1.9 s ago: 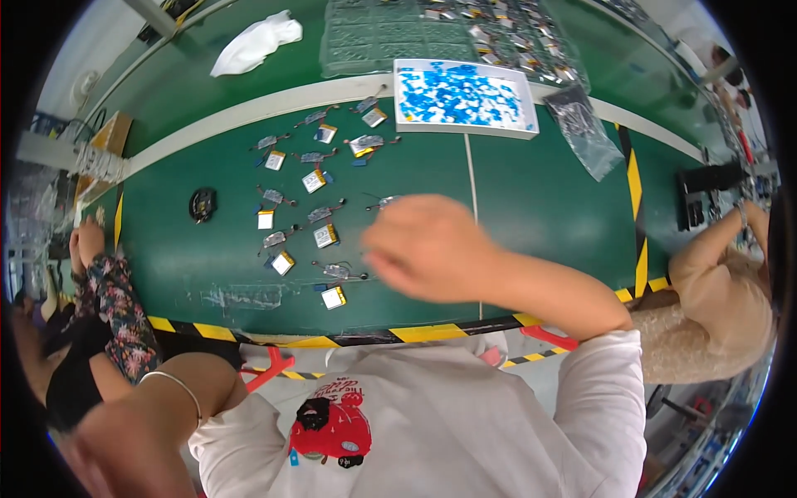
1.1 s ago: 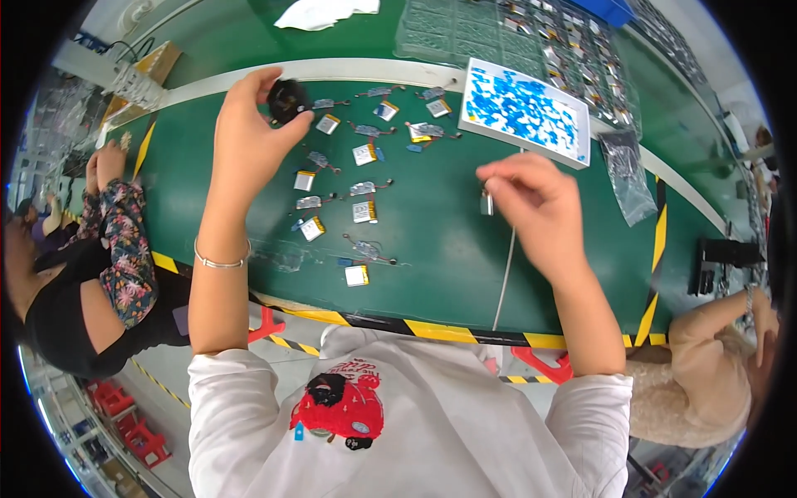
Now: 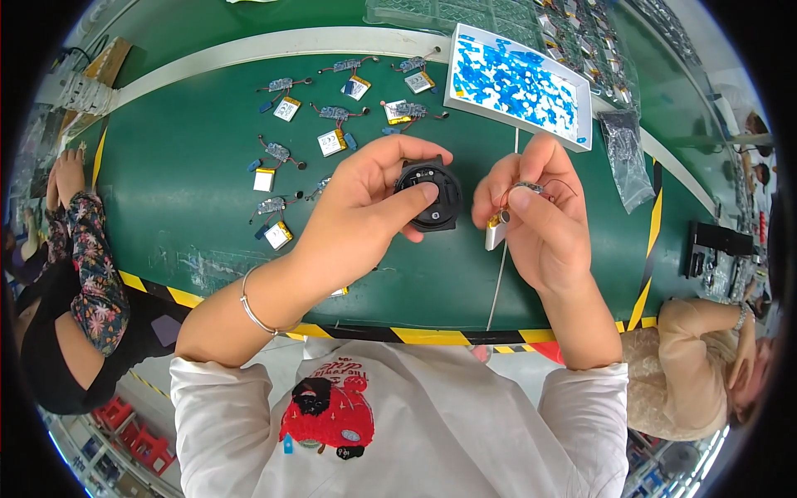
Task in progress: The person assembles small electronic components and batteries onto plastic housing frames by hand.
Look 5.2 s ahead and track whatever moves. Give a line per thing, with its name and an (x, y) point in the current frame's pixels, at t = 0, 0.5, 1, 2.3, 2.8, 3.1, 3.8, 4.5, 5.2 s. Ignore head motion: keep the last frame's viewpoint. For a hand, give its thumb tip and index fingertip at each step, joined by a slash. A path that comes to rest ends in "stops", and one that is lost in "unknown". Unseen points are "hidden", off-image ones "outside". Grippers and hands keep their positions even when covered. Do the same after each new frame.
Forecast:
black round watch housing: (430, 195) (436, 198) (419, 205) (419, 184) (443, 198) (440, 205) (439, 213) (444, 219) (436, 215)
battery with wired circuit board: (508, 214) (511, 208) (480, 200) (498, 204) (500, 212) (495, 219) (495, 222) (496, 230) (480, 234)
left hand: (430, 192)/(443, 160) (435, 190)/(448, 161) (456, 224)/(447, 201) (439, 191)/(451, 177) (436, 206)/(459, 164) (448, 207)/(460, 185) (451, 209)/(467, 194) (449, 215)/(472, 197) (452, 210)/(466, 199)
right hand: (513, 193)/(533, 176) (504, 188)/(521, 174) (460, 191)/(481, 184) (480, 206)/(483, 191) (479, 207)/(487, 196) (482, 214)/(489, 203) (477, 223)/(482, 209) (484, 221)/(494, 216) (477, 224)/(479, 220)

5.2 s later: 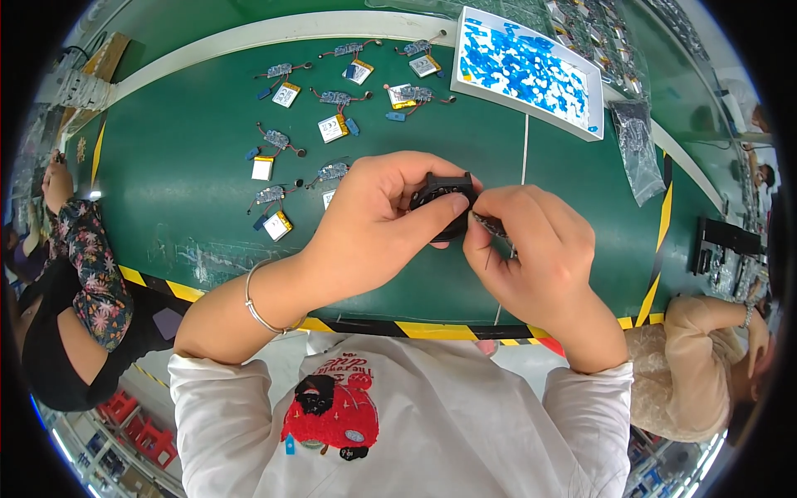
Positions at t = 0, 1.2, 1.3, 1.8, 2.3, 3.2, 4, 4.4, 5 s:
black round watch housing: (443, 205) (441, 228) (442, 226) (451, 244) (437, 226) (416, 213) (416, 231) stops
battery with wired circuit board: (491, 227) (492, 213) (492, 210) (504, 219) (500, 205) (456, 161) (432, 168) (432, 181) (432, 179)
left hand: (460, 200)/(474, 188) (445, 218)/(451, 212) (444, 215)/(459, 212) (444, 214)/(476, 223) (451, 199)/(469, 202) (457, 189)/(454, 201) (439, 192)/(440, 189) (449, 205)/(443, 204) (451, 197)/(436, 210)
right hand: (487, 215)/(489, 210) (473, 212)/(478, 199) (479, 208)/(481, 191) (488, 189)/(482, 187) (505, 179)/(492, 180) (475, 210)/(487, 205) (466, 216)/(472, 208) (572, 105)/(575, 99) (592, 101)/(574, 106)

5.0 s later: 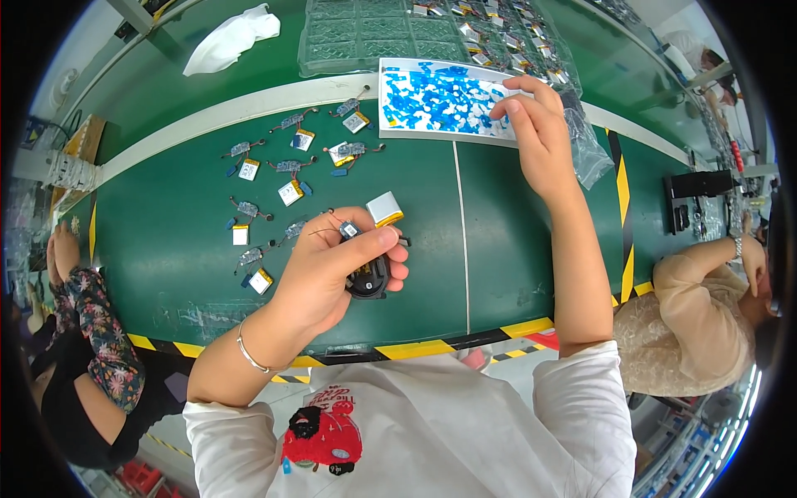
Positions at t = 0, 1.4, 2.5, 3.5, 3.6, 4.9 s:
black round watch housing: (367, 268) (355, 259) (386, 238) (385, 234) (383, 233) (372, 256)
battery with wired circuit board: (370, 218) (363, 207) (401, 194) (414, 200) (412, 199) (421, 237)
left hand: (388, 229)/(380, 243) (383, 212)/(388, 226) (385, 238)/(397, 201) (392, 252)/(406, 201) (392, 251)/(405, 202) (404, 249)/(402, 239)
right hand: (510, 108)/(498, 117) (411, 233)/(409, 224) (423, 220)/(426, 210) (421, 222)/(427, 204) (419, 222)/(426, 204) (414, 242)/(416, 232)

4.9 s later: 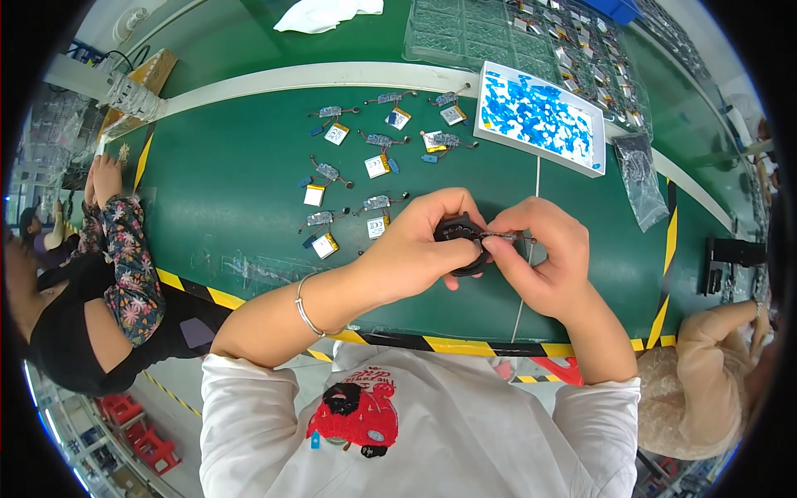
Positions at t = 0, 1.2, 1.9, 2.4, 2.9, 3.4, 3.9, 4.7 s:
black round watch housing: (462, 244) (677, 211) (690, 230) hidden hidden hidden hidden hidden
battery with wired circuit board: (511, 237) (679, 229) (693, 249) hidden hidden hidden hidden hidden
battery with wired circuit board: (334, 124) (334, 124) (461, 173) (534, 197) (511, 212) stops
left hand: (482, 246)/(481, 236) (329, 117)/(329, 95) (437, 157)/(450, 163) (394, 136)/(387, 130) (358, 104)/(365, 105) unknown
right hand: (493, 241)/(499, 232) (691, 217)/(688, 219) (472, 220)/(486, 178) (543, 186)/(543, 176) (508, 203)/(515, 193) (408, 336)/(387, 319) (340, 372)/(335, 364) (364, 366)/(344, 371)

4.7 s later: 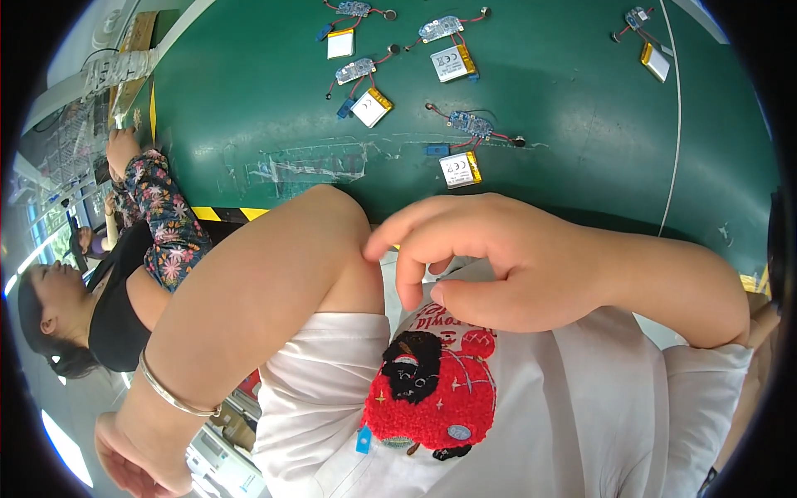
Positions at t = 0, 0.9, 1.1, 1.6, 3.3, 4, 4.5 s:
battery with wired circuit board: (649, 45) (649, 45) (649, 45) (649, 45) (649, 45) (685, 30) (685, 83)
black round watch housing: hidden hidden hidden hidden (209, 82) (572, 14) (622, 55)
left hand: (117, 425)/(112, 429) outside outside outside (224, 77)/(209, 62) (563, 2)/outside (629, 60)/(636, 16)
right hand: (449, 293)/(420, 303) (440, 288)/(424, 286) (447, 303)/(422, 303) (412, 284)/(372, 252) (680, 44)/(671, 7) (699, 66)/(709, 54) (697, 99)/(696, 64)

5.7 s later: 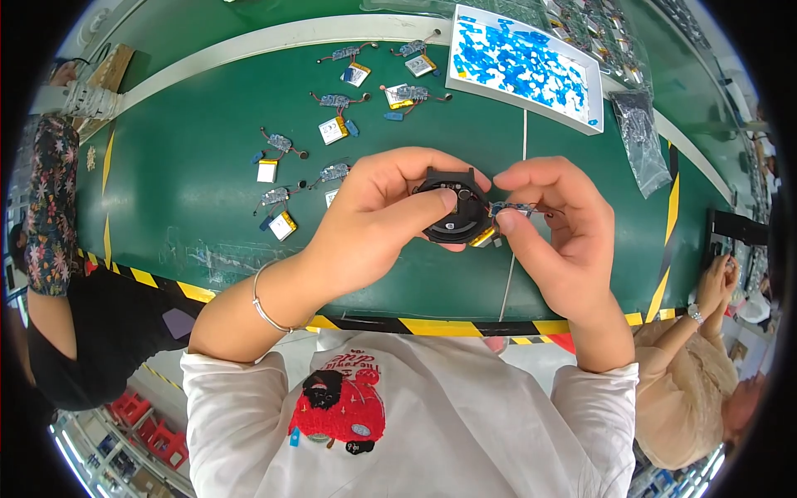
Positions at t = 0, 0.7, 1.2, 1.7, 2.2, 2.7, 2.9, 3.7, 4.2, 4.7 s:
battery with wired circuit board: (501, 223) (495, 222) (504, 224) (491, 247) (496, 218) (505, 219) (504, 228) (485, 210) (426, 173) (416, 179)
black round watch housing: (452, 207) (447, 206) (450, 214) (445, 219) (446, 213) (447, 220) (441, 216) (436, 228) (399, 224) (408, 232)
left hand: (448, 192)/(480, 179) (452, 187)/(473, 175) (441, 197)/(481, 184) (460, 207)/(479, 206) (436, 213)/(467, 177) (433, 221)/(465, 197) (441, 223)/(471, 205) (451, 215)/(454, 205) (415, 190)/(416, 208) (431, 207)/(430, 217)
right hand: (507, 217)/(508, 185) (494, 220)/(493, 196) (501, 216)/(500, 190) (490, 247)/(497, 224) (499, 225)/(498, 189) (501, 222)/(506, 198) (502, 228)/(504, 208) (502, 214)/(497, 196) (464, 224)/(466, 219) (463, 221)/(464, 192)

